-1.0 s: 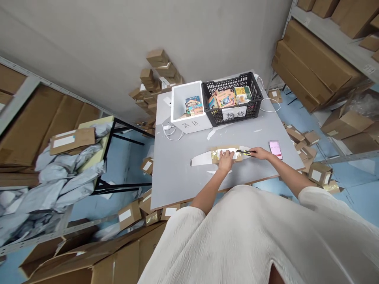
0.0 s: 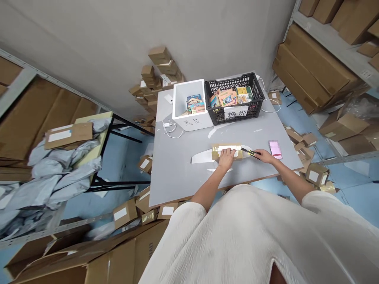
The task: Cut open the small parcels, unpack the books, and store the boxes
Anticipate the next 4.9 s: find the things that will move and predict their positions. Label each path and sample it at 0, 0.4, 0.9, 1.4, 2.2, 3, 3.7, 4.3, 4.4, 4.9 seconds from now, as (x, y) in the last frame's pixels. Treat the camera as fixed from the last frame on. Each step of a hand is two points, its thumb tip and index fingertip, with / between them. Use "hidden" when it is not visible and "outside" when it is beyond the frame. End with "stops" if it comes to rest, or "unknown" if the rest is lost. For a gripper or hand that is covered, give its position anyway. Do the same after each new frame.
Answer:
black and yellow utility knife: (252, 152) (251, 148) (250, 153) (249, 152) (235, 144) (242, 144) (245, 148) (242, 148) (242, 148) (251, 151)
left hand: (233, 159)/(234, 152) (231, 151)/(233, 143) (230, 151)/(231, 147) (231, 151)/(233, 143) (229, 161)/(227, 152) (236, 153)/(230, 144) (231, 159)/(232, 150) stops
right hand: (252, 154)/(253, 156) (252, 150)/(251, 150) (252, 155)/(248, 151) (251, 155)/(248, 150) (238, 147)/(236, 144) (241, 146)/(243, 146) (245, 148)/(247, 152) (245, 148)/(244, 148) (245, 149)/(244, 149) (248, 153)/(251, 154)

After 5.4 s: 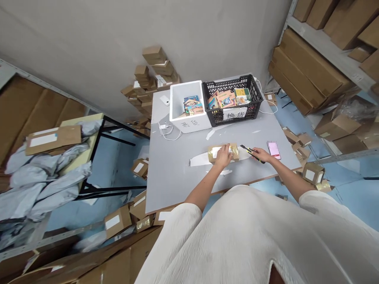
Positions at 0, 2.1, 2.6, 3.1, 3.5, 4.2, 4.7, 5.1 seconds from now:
small taped cardboard box: (223, 153) (233, 155) (232, 150) stops
black and yellow utility knife: (252, 153) (251, 150) (248, 148) (245, 146) (242, 145) (234, 147) (235, 148) (240, 148)
left hand: (230, 153)/(231, 144) (224, 156)/(216, 149) (226, 162)/(221, 154) (223, 156)/(219, 151) (227, 163)/(227, 152) (226, 168)/(227, 153) stops

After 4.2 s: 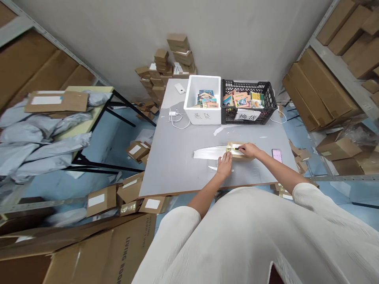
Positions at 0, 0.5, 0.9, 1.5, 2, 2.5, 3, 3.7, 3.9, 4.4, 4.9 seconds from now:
black and yellow utility knife: (242, 148) (243, 148) (247, 150) (269, 151) (260, 155) (259, 155) (257, 151) (259, 151) (263, 156) stops
left hand: (229, 167)/(233, 152) (229, 166)/(233, 153) (232, 166)/(233, 153) (232, 164)/(232, 154) (243, 160)/(244, 153) (240, 160)/(244, 152) (240, 160)/(244, 153) (240, 160)/(244, 153) (241, 160)/(245, 153) (241, 160)/(245, 151) (242, 152)/(246, 146)
right hand: (237, 150)/(238, 152) (237, 151)/(240, 153) (245, 152)/(246, 155) (268, 152)/(269, 155) (264, 155)/(263, 159) (262, 157)/(259, 155) (259, 150)/(257, 151) (260, 153)/(260, 154) (264, 158)/(265, 161) (261, 158)/(263, 161) (263, 159)/(260, 156)

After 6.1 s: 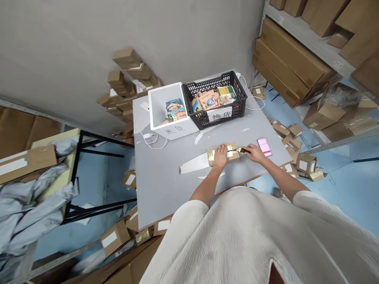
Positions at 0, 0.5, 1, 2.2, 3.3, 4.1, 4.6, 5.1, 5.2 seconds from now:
black and yellow utility knife: (242, 150) (239, 143) (232, 146) (243, 152) stops
left hand: (224, 155)/(227, 144) (229, 158)/(228, 149) (220, 161)/(219, 155) (225, 160)/(226, 149) (227, 162)/(227, 154) (223, 152)/(224, 146) stops
right hand: (247, 152)/(243, 148) (241, 146)/(239, 142) (234, 149)/(234, 147) (238, 149)/(238, 150) (244, 151)/(245, 153) (243, 154)/(240, 152) (246, 156)/(241, 152) stops

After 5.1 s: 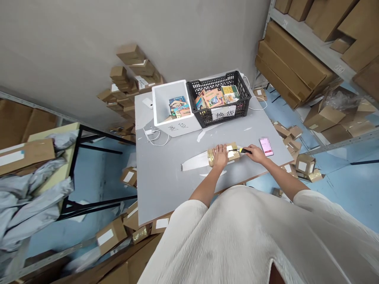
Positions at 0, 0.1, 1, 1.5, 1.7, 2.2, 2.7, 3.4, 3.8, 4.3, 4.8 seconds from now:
black and yellow utility knife: (244, 151) (245, 151) (253, 149) (255, 153) (255, 152) (255, 153) (258, 155) stops
left hand: (227, 152)/(227, 144) (227, 152)/(227, 144) (229, 152)/(226, 145) (227, 149)/(224, 143) (227, 151)/(224, 145) (228, 157)/(225, 149) (215, 163)/(207, 156) (216, 161)/(215, 159) (218, 166)/(218, 163) (221, 169)/(223, 158) (219, 164)/(213, 154)
right hand: (246, 153)/(243, 148) (247, 153)/(243, 148) (255, 152)/(254, 150) (256, 156)/(256, 153) (256, 156)/(256, 153) (256, 157)/(257, 154) (238, 151)/(236, 150) (235, 144)/(234, 140) (232, 145)/(231, 139) (231, 152)/(229, 141) (245, 147)/(247, 139)

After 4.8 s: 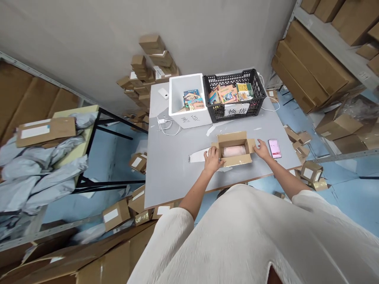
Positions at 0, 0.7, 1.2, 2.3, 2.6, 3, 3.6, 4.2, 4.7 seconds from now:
small taped cardboard box: (235, 150) (235, 152) (235, 151) (234, 151) (234, 151) (234, 150) (233, 149) (215, 138) (195, 141)
pink book in translucent wrap: (235, 151) (232, 151) (234, 153) (243, 122) (258, 141) (254, 146) stops
left hand: (226, 160)/(221, 149) (228, 162)/(224, 143) (227, 165)/(224, 142) (227, 163)/(223, 141) (226, 163)/(223, 142) (224, 163)/(222, 143) (224, 160)/(223, 159) (207, 150)/(208, 151) (187, 153)/(189, 152)
right hand: (254, 146)/(256, 139) (236, 148)/(233, 147) (229, 157)/(226, 156) (252, 121)/(253, 119) (259, 142)/(261, 141) (258, 147)/(260, 150) (248, 156)/(244, 152) (234, 145)/(233, 146) (211, 145)/(209, 145)

